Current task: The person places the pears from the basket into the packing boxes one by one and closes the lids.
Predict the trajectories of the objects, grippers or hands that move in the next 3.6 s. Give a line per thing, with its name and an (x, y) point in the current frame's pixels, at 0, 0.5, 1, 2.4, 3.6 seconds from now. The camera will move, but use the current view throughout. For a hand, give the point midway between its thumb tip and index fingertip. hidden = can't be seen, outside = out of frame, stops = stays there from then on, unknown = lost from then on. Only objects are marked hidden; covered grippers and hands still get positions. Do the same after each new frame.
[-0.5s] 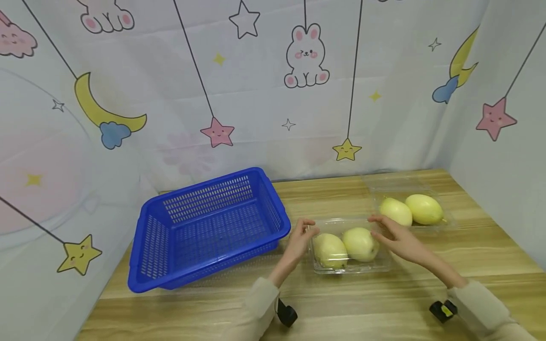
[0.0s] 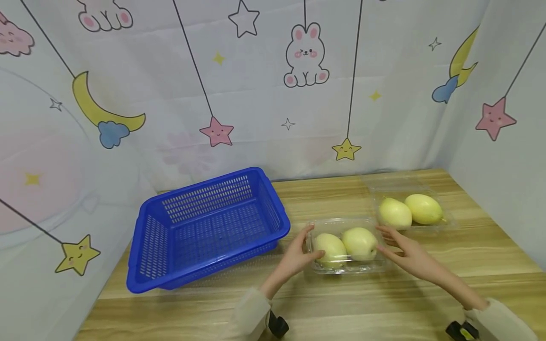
clear plastic clamshell box with two pears: (347, 246) (347, 247) (347, 248) (342, 244) (337, 238)
left hand: (313, 236) (308, 246) (310, 258) (307, 260) unknown
right hand: (371, 235) (378, 245) (380, 255) (376, 249) unknown

